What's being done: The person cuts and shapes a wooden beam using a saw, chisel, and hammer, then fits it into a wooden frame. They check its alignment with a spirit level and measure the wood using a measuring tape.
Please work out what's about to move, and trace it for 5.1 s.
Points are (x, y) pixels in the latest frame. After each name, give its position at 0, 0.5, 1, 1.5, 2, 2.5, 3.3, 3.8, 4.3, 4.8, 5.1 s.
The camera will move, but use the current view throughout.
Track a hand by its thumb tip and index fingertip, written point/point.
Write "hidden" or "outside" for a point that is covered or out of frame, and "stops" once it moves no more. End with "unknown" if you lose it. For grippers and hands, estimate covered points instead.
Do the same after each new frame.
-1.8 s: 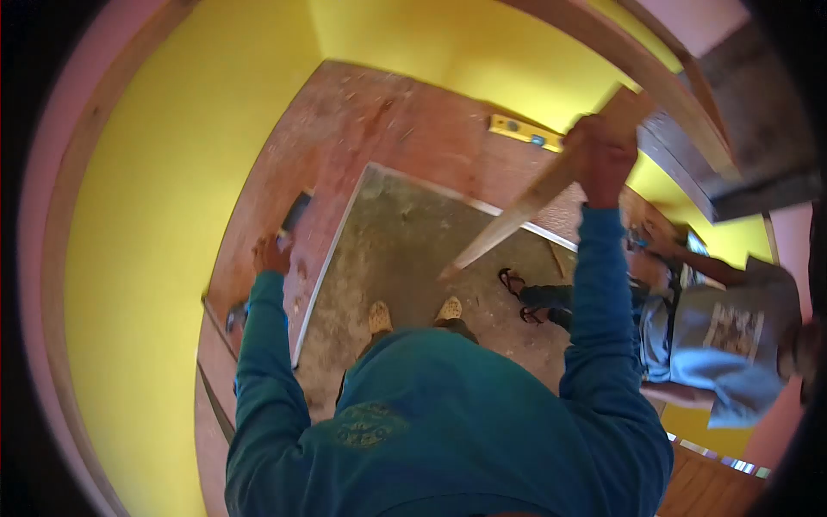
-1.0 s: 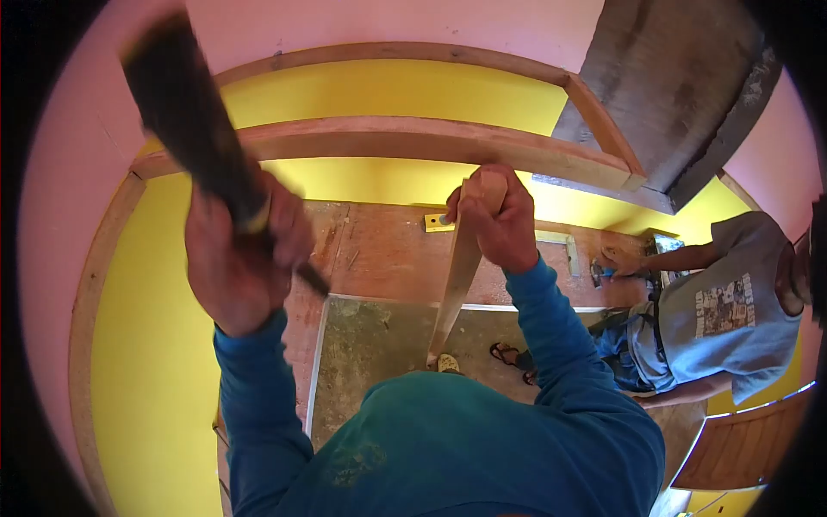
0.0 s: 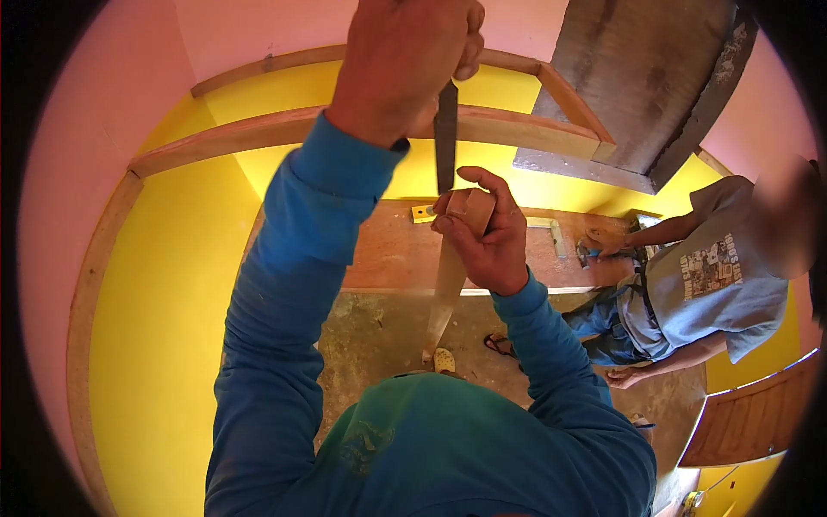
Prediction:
notched wooden beam: (450, 278) (445, 280) (445, 278) (447, 274) (451, 265) (439, 268) (438, 281) (431, 278) (430, 276) (422, 281) (418, 289)
chisel with black and yellow handle: (446, 93) (479, 121) (484, 126) (484, 125) (480, 134) (481, 113) (453, 138) (451, 140) (451, 137) outside (438, 183)
left hand: outside outside outside outside outside outside outside outside outside outside (505, 2)/outside
right hand: (442, 223)/(460, 176) (445, 236)/(466, 184) (447, 236)/(468, 184) (447, 232)/(469, 178) (442, 231)/(459, 216) (424, 229)/(442, 206) (446, 247)/(460, 229) (439, 243)/(456, 221) (436, 240)/(453, 219) (423, 234)/(443, 214) (420, 238)/(437, 223)

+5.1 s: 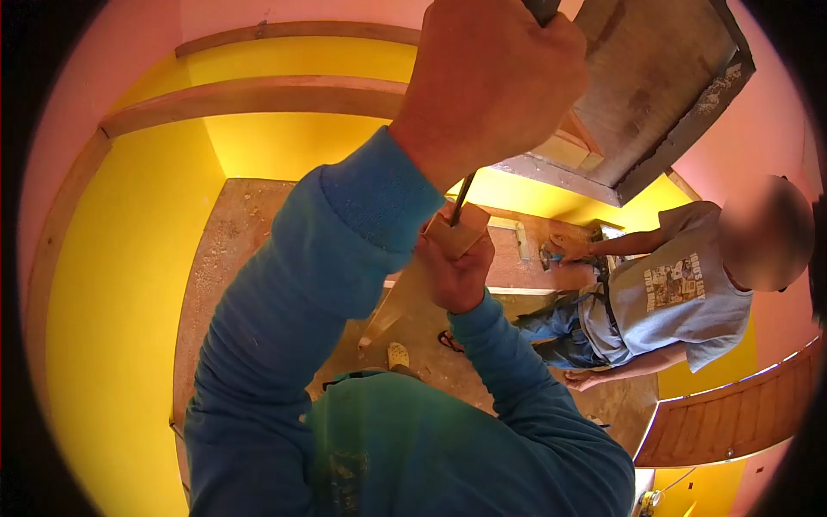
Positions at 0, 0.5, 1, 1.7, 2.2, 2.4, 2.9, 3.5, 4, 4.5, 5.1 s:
notched wooden beam: (407, 287) (425, 293) (426, 286) (401, 291) (467, 269) (468, 266) (502, 273) (548, 235) (559, 226) (550, 237) (550, 240)
chisel with black and yellow handle: (470, 177) (482, 192) (474, 177) (451, 187) (235, 271) (220, 313) (223, 308) hidden hidden hidden hidden
left hand: (586, 15)/outside (596, 13)/outside (551, 14)/(535, 5) (575, 8)/outside (248, 278)/(232, 265) (226, 317)/(210, 305) (237, 307)/(221, 288) (526, 162)/(554, 118) (542, 170)/(557, 123) (574, 177)/(574, 145) (566, 177)/(574, 142)
right hand: (413, 232)/(432, 217) (448, 258)/(456, 250) (440, 243)/(460, 229) (415, 241)/(430, 222) (519, 241)/(510, 199) (532, 214)/(525, 194) (557, 207)/(563, 202) (560, 177)/(568, 165) (559, 177)/(569, 159) (540, 185)/(553, 165) (541, 182)/(555, 164)

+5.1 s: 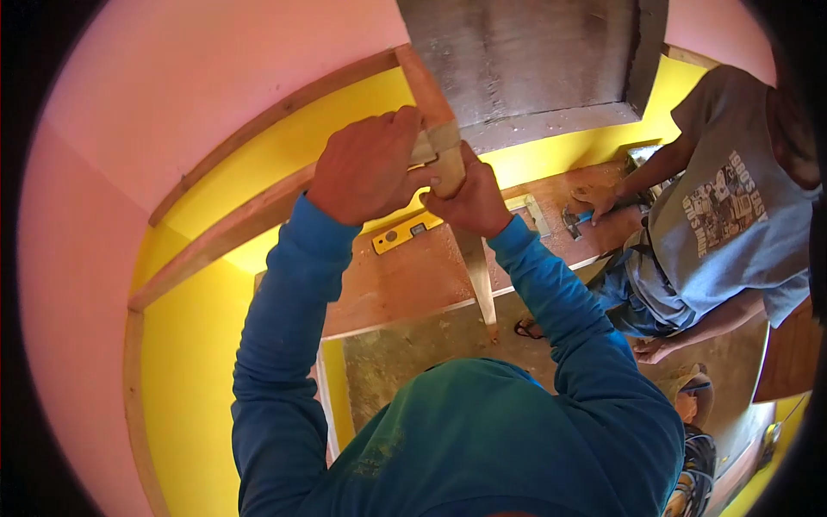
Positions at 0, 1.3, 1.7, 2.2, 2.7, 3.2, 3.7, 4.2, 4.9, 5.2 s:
notched wooden beam: (472, 253) (267, 450) (312, 462) (387, 463) (386, 454) (343, 479) (326, 478) (371, 465) (378, 461) (374, 467)
chisel with black and yellow handle: hidden (285, 402) (285, 402) (285, 402) (285, 402) (291, 423) (338, 491) (340, 494) (340, 486) (329, 488)
left hand: (429, 179)/(411, 129) (302, 436)/(302, 434) (349, 457)/(358, 452) (411, 455)/(423, 449) (384, 460)/(400, 455) (344, 473)/(351, 470) (346, 502)/(355, 498) (351, 499)/(358, 496) (350, 487)/(357, 490) (339, 491)/(344, 492)
right hand: (423, 193)/(437, 156) (186, 465)/(176, 450) (262, 468)/(255, 459) (350, 479)/(355, 468) (329, 464)/(326, 448) (292, 430)/(298, 426) (335, 494)/(346, 494) (344, 466)/(351, 462) stops

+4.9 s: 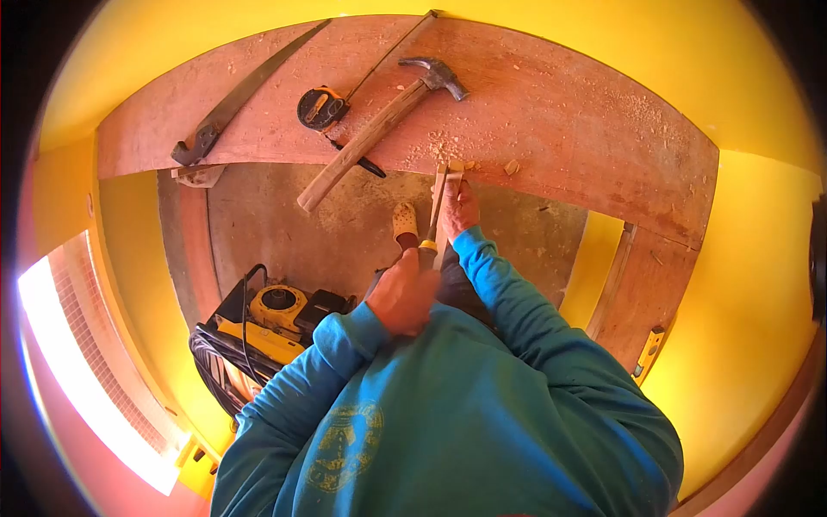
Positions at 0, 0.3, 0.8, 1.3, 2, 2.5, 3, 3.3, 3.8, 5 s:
left hand: (432, 274)/(424, 279) (434, 281)/(429, 282) (441, 282)/(433, 275) (433, 283)/(427, 270) (432, 284)/(430, 269) (441, 303)/(445, 290) (440, 284)/(435, 279) (440, 280)/(422, 280) (426, 277)/(422, 255) (427, 284)/(428, 263)

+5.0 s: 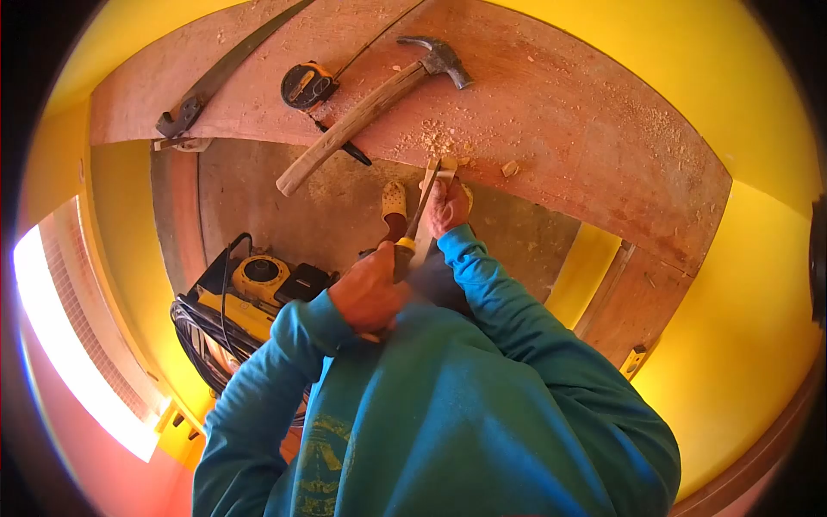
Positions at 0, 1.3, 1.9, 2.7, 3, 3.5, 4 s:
left hand: (400, 293)/(404, 270) (404, 304)/(403, 287) (414, 290)/(419, 265) (418, 294)/(407, 285) (412, 298)/(406, 282) (405, 291)/(397, 270) (416, 293)/(400, 279)

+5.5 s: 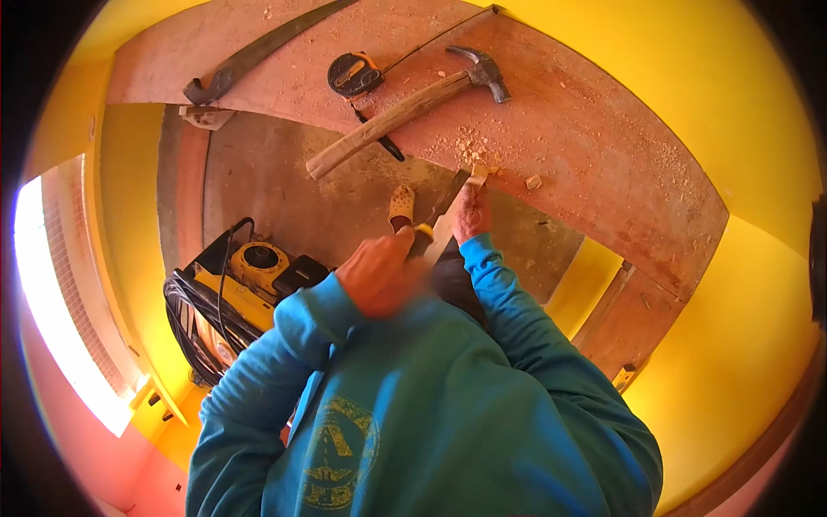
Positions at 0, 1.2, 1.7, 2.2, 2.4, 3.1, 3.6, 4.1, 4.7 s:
notched wooden beam: (442, 233) (627, 442) outside outside outside outside outside stops
chisel with black and yellow handle: (429, 224) (525, 163) (525, 163) hidden hidden hidden hidden hidden hidden
left hand: (414, 260)/(406, 261) (557, 389)/(584, 377) outside/(582, 505) outside outside outside outside stops
right hand: (464, 185)/(463, 182) (671, 513)/(681, 498) outside outside outside outside outside stops

